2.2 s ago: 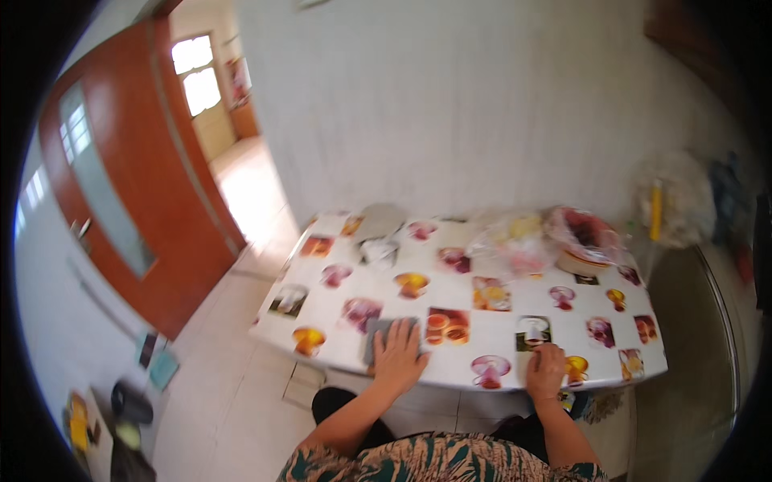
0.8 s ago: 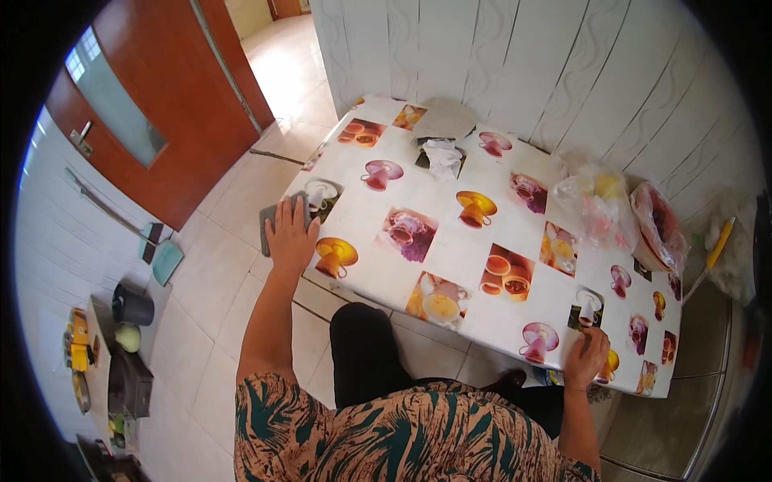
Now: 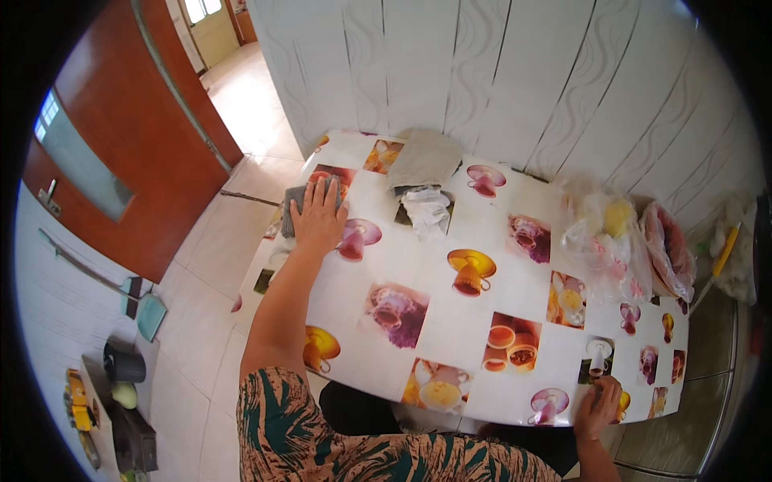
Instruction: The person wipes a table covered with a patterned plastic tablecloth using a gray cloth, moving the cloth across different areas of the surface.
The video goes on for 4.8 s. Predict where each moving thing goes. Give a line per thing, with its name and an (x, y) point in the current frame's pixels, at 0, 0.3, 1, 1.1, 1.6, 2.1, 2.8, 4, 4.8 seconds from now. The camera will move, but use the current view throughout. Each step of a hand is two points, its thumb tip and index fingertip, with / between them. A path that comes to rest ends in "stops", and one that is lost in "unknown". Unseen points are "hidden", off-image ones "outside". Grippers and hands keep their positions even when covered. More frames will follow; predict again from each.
gray wiping cloth: (309, 210) (322, 171) (345, 209) (345, 224) (414, 288) (458, 368) (277, 299) (490, 333) (492, 366)
left hand: (343, 206)/(330, 181) (354, 161)/(339, 143) (379, 219)/(371, 190) (380, 231)/(372, 202) (455, 307)/(450, 270) (489, 402)/(501, 369) (313, 295)/(296, 266) (520, 368)/(527, 328) (483, 377)/(492, 347)
right hand: (595, 391)/(598, 384) (595, 396)/(599, 390) (593, 387)/(598, 380) (592, 386)/(598, 378) (590, 381)/(595, 375) (591, 378)/(597, 371) (595, 379)/(598, 373) (589, 381)/(595, 376) (493, 403)/(509, 371)

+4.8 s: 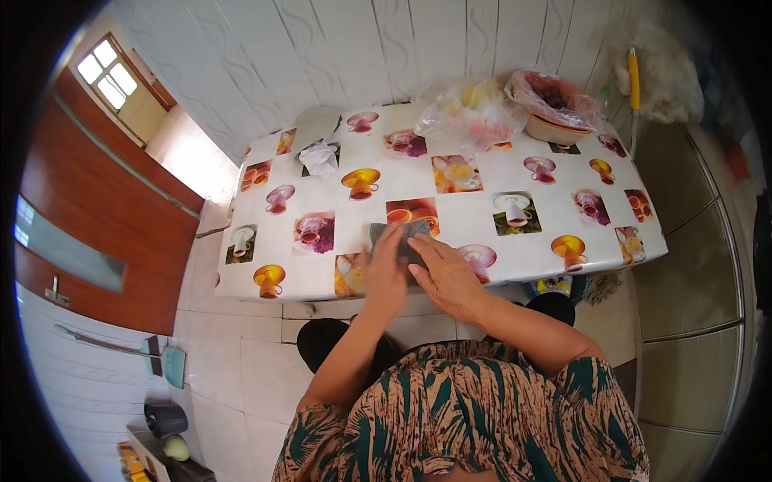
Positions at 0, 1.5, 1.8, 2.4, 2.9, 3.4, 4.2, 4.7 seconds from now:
gray wiping cloth: (401, 243) (363, 135) (369, 168) (475, 253) (608, 223) (447, 233) (455, 231) (456, 232)
left hand: (405, 260)/(400, 231) (309, 275)/(312, 265) (309, 272)/(311, 260) (301, 264)/(305, 255) (300, 262)/(305, 254) (302, 267)/(304, 258) (313, 261)/(313, 256) (311, 262)/(312, 256)
right hand: (413, 273)/(412, 240) (352, 157)/(354, 138) (363, 190)/(358, 167) (473, 290)/(470, 252) (582, 221)/(598, 211) (423, 268)/(434, 233) (433, 267)/(442, 229) (438, 261)/(440, 226)

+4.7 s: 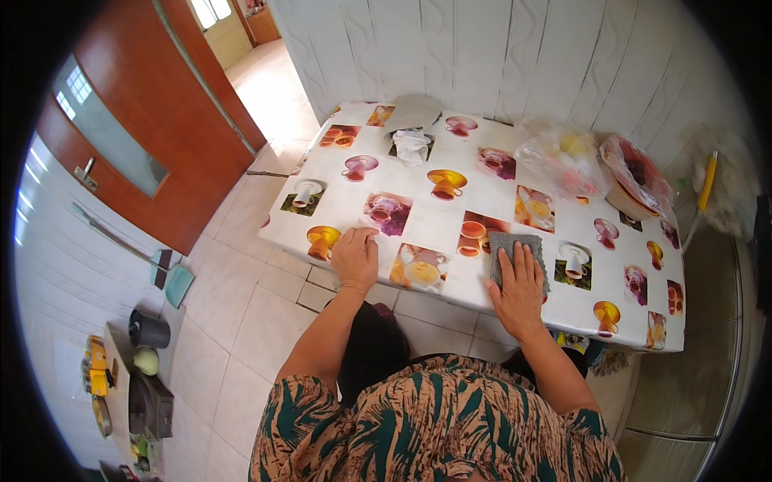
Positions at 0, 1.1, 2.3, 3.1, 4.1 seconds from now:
gray wiping cloth: (516, 263) (632, 309) (618, 316) (625, 308) (466, 212)
left hand: (371, 239)/(374, 234) (365, 234)/(369, 230) (352, 229)/(356, 224) (457, 263)/(461, 247) (460, 262)/(456, 241)
right hand: (491, 283)/(504, 251) (606, 310)/(624, 295) (600, 314)/(615, 304) (605, 316)/(624, 298) (443, 239)/(446, 204)

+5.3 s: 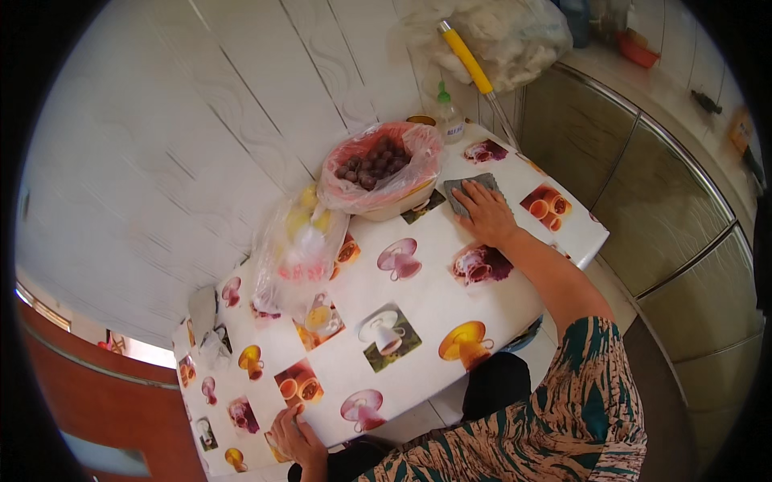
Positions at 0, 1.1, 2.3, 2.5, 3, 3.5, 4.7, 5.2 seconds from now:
gray wiping cloth: (473, 196) (561, 201) (490, 254) (553, 250) (372, 303) (536, 200) (546, 236) (334, 390)
right hand: (457, 218)/(454, 190) (543, 218)/(548, 192) (476, 277)/(479, 246) (524, 275)/(531, 243) (364, 341)/(349, 306) (509, 221)/(515, 190) (532, 262)/(535, 232) (347, 420)/(317, 398)

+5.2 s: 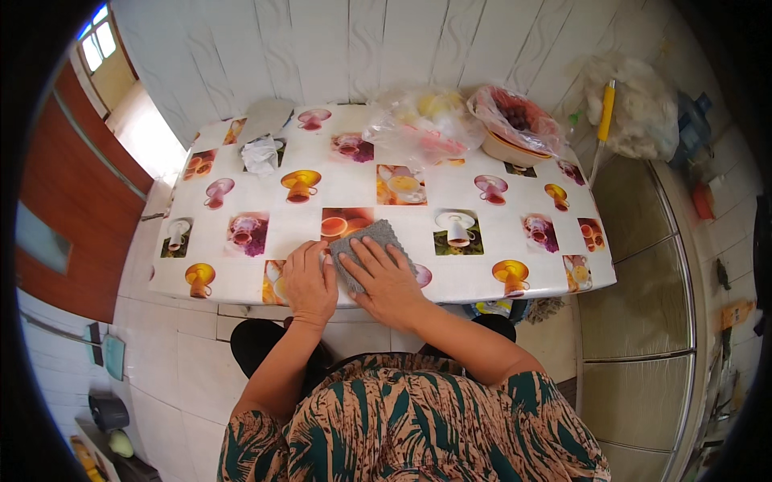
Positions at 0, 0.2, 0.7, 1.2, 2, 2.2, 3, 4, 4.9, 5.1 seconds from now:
gray wiping cloth: (372, 255) (426, 224) (537, 239) (391, 252) (391, 226) (428, 194) (396, 203) (351, 233) (332, 242) (330, 243)
left hand: (328, 262)/(324, 245) (329, 262)/(326, 244) (339, 265)/(337, 251) (335, 264)/(333, 249) (334, 268)/(336, 250) (327, 270)/(329, 253) (328, 262)/(324, 244) (354, 259)/(358, 239) (367, 258)/(352, 222) (366, 260)/(350, 223)
right hand: (360, 293)/(350, 254) (411, 252)/(410, 219) (514, 245)/(530, 226) (372, 285)/(368, 247) (375, 261)/(378, 224) (408, 215)/(412, 184) (378, 229)/(388, 198) (468, 245)/(470, 240) stops

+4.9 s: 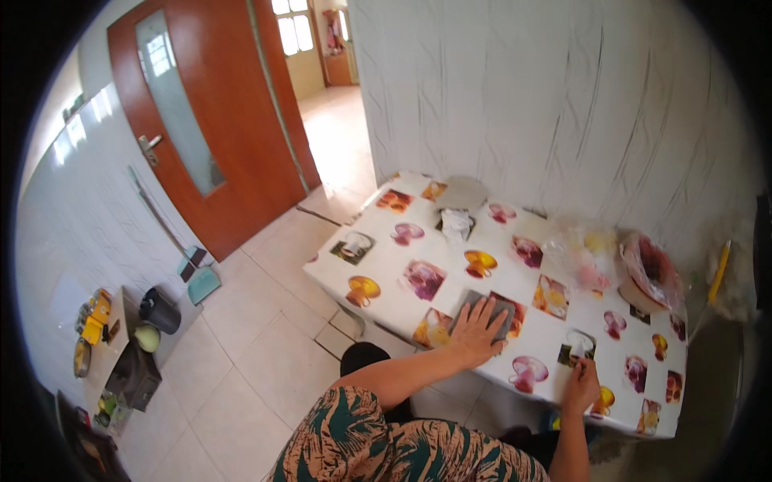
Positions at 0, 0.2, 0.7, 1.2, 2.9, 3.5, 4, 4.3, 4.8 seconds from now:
gray wiping cloth: (482, 318) (480, 318) (486, 258) (497, 220) (493, 262) (386, 252) (394, 245) (449, 241) (405, 257)
crumpled white tissue: (455, 224) (455, 224) (455, 224) (455, 224) (455, 224) (455, 224) (455, 224) (471, 220) (469, 222)
left hand: (503, 342)/(505, 310) (501, 344)/(502, 310) (508, 269)/(504, 244) (518, 229)/(516, 210) (512, 282)/(515, 257) (413, 261)/(405, 239) (421, 254)/(418, 233) (469, 249)/(465, 229) (425, 276)/(430, 252)
right hand: (580, 368)/(581, 365) (578, 364)/(581, 360) (576, 374)/(579, 368) (572, 381)/(577, 372) (575, 373)/(578, 367) (580, 371)/(582, 365) stops

